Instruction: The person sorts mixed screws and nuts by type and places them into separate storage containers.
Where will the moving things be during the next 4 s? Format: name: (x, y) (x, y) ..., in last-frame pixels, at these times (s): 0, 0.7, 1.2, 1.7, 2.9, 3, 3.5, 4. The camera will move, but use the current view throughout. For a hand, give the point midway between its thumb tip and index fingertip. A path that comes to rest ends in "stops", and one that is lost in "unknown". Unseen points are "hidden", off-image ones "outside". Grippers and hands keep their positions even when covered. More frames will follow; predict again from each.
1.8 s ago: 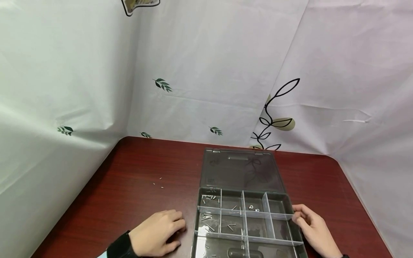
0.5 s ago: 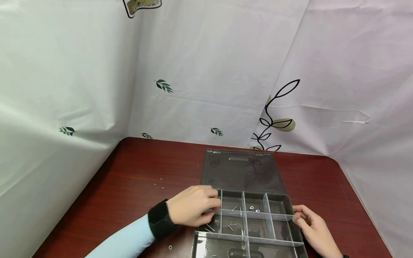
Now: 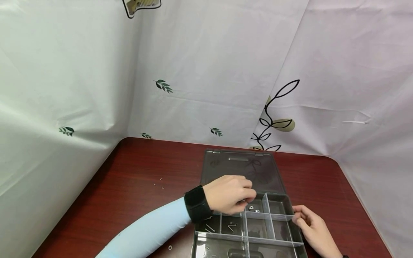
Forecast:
left hand: (247, 204) (259, 207) (225, 203) (190, 219) (173, 243) (177, 237) (224, 212) unknown

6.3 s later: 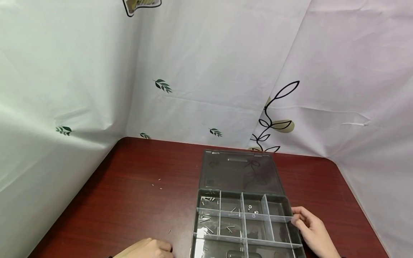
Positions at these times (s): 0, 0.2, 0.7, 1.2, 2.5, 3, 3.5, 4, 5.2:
left hand: outside outside (169, 247) (211, 215) (240, 200) (202, 202) (176, 229) (170, 237) (220, 220)

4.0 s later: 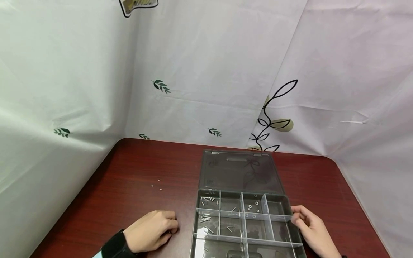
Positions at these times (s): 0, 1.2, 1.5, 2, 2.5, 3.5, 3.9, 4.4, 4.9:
left hand: (170, 238) (220, 220) (245, 224) (250, 222) (204, 198) (161, 195) (178, 194) (229, 207) (261, 225)

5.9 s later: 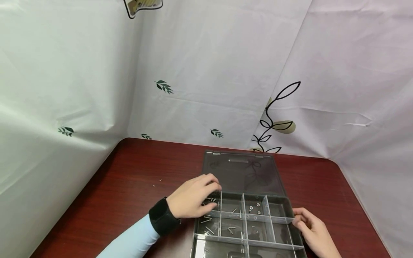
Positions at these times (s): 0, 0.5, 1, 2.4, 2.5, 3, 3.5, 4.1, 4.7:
left hand: (219, 199) (184, 184) (163, 182) (204, 193) (216, 198) (258, 224) (242, 214) (188, 194) (155, 191)

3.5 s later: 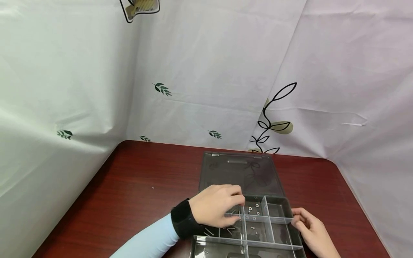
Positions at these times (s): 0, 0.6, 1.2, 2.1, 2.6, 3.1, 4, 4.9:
left hand: (241, 215) (187, 195) (154, 193) (150, 193) (150, 194) (152, 194) (173, 190) (201, 187)

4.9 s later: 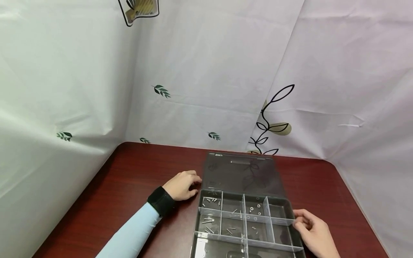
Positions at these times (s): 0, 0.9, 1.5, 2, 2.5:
gray plastic compartment organizer box: (246, 209) (270, 209) (262, 208) (245, 208) (238, 209)
left hand: (200, 188) (220, 191) (202, 188) (193, 186) (233, 211)
right hand: (297, 220) (324, 219) (313, 219) (294, 219) (288, 218)

